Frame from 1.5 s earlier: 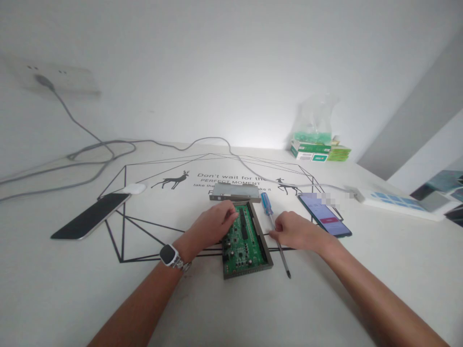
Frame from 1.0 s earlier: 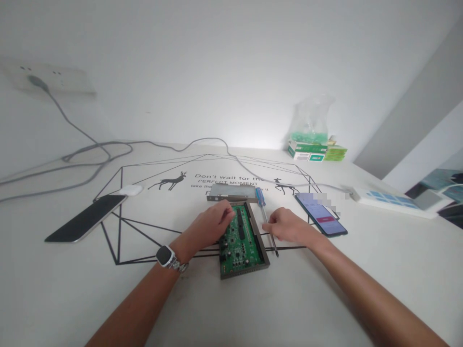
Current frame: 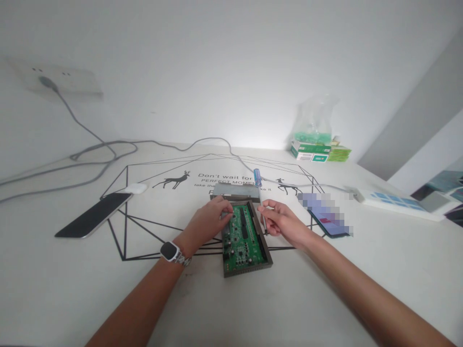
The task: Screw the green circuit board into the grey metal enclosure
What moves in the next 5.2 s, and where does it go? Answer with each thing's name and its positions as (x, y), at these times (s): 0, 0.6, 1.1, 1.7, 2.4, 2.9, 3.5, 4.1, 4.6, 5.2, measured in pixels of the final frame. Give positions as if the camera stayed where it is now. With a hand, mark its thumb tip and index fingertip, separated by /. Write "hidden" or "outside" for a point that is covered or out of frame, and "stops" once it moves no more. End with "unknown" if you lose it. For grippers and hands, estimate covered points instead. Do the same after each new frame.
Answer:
blue-handled screwdriver: (260, 197) (262, 196) (263, 194) (273, 189) (281, 189) (284, 190) (286, 191) (288, 193) stops
left hand: (230, 213)/(230, 214) (233, 213)/(234, 214) (234, 210)/(234, 214) (241, 211)/(238, 214) (244, 220)/(242, 218) (245, 220)/(243, 219) (244, 218)/(242, 219) (244, 216)/(241, 217) (241, 214)/(241, 215) (240, 216)/(240, 220)

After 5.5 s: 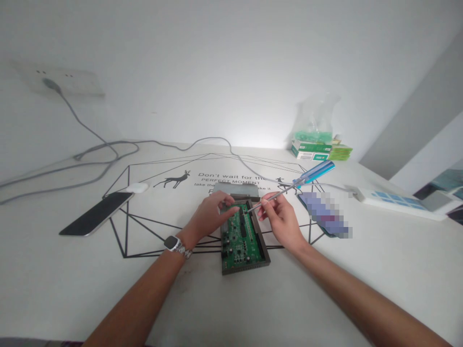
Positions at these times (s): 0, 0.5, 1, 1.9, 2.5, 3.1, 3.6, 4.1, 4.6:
blue-handled screwdriver: (292, 187) (285, 181) (275, 170) (249, 171) (260, 166) (244, 168) (247, 169) (247, 168) (240, 169)
grey metal enclosure with green circuit board: (242, 237) (243, 236) (256, 241) stops
left hand: (236, 207)/(232, 205) (225, 202)/(226, 206) (235, 201)/(236, 204) (241, 204)/(241, 203) (249, 212)/(248, 210) (239, 204)/(238, 205) stops
right hand: (261, 198)/(263, 201) (261, 199)/(262, 205) (257, 193)/(257, 194) (240, 172)/(244, 179) (252, 162)/(252, 169) (237, 170)/(234, 174) (239, 173)/(235, 176) (239, 172)/(235, 176) (235, 178)/(228, 175)

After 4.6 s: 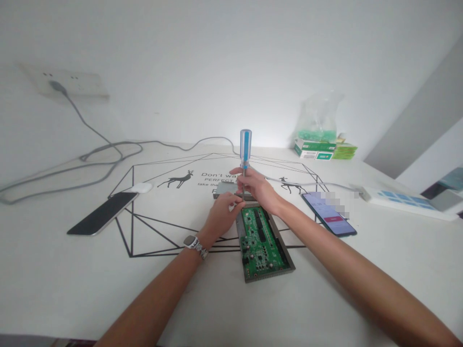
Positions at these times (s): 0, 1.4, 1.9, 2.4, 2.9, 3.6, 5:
left hand: (242, 202)/(243, 207) (254, 201)/(245, 200) (248, 196)/(243, 205) (246, 197)/(250, 203) (252, 195)/(248, 197) (250, 195)/(252, 192) (251, 199)/(240, 198)
right hand: (239, 177)/(232, 175) (243, 182)/(248, 190) (239, 180)/(246, 188) (242, 182)/(238, 184) (241, 180)/(244, 186) (242, 179)/(238, 183) (239, 180)/(244, 186)

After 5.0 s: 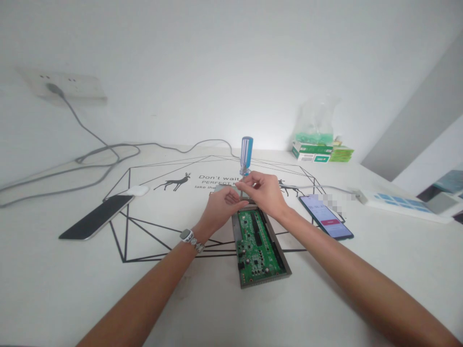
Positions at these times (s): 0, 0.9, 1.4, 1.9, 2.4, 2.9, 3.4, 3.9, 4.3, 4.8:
left hand: (248, 202)/(238, 201) (244, 201)/(242, 204) (245, 202)/(243, 204) (243, 201)/(244, 203) (241, 200)/(244, 204) (241, 200)/(246, 203) (243, 200)/(244, 206) stops
right hand: (236, 183)/(241, 189) (239, 177)/(237, 175) (244, 176)/(240, 172) (240, 176)/(250, 175) (238, 173)/(244, 172) (241, 175)/(236, 172) (237, 178)/(250, 177) (242, 178)/(241, 176) (239, 175)/(249, 177) (240, 177)/(239, 173)

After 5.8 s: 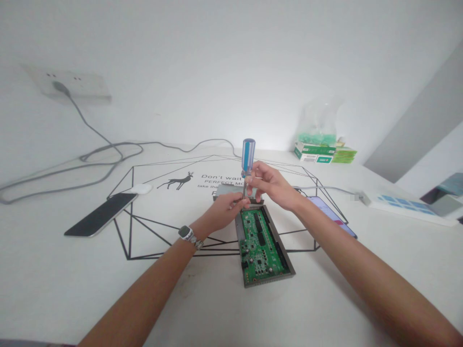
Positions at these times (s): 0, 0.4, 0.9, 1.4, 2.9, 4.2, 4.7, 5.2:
blue-handled screwdriver: (246, 173) (244, 174) (249, 175) (247, 174) (249, 172) (284, 194) (288, 190) (290, 190)
left hand: (248, 200)/(248, 206) (246, 200)/(242, 210) (238, 209)/(242, 211) (237, 208)/(244, 213) (219, 214)/(219, 212) (235, 218)/(238, 217) (236, 219)/(239, 219) (240, 219)/(241, 215)
right hand: (244, 180)/(248, 175) (242, 179)/(246, 177) (243, 176)/(257, 180) (240, 176)/(252, 179) (241, 173)/(254, 176) (288, 182)/(289, 192) stops

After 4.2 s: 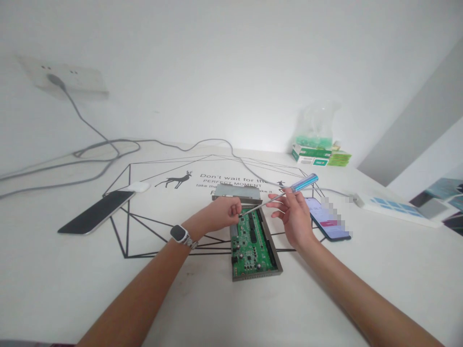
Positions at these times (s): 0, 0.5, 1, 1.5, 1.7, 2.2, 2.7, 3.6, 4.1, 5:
blue-handled screwdriver: (283, 195) (287, 191) (289, 190) (289, 190) (290, 190) (289, 189) (293, 183) (280, 162) (282, 161) (274, 166)
left hand: (234, 218)/(237, 216) (234, 219)/(237, 219) (238, 219)/(240, 215) (241, 215)/(235, 218) (241, 216)/(236, 218) (240, 214)/(236, 218) (247, 214)/(243, 216) (254, 208)/(252, 211) (254, 209)/(249, 214) (254, 210)/(247, 215)
right hand: (287, 184)/(287, 193) (286, 186)/(286, 191) (288, 185)/(288, 190) (289, 184)/(289, 190) (290, 185)/(289, 190) (288, 185)/(288, 190) (288, 180)/(295, 186) (273, 159)/(283, 165) (275, 158)/(287, 165) (266, 166)/(277, 172)

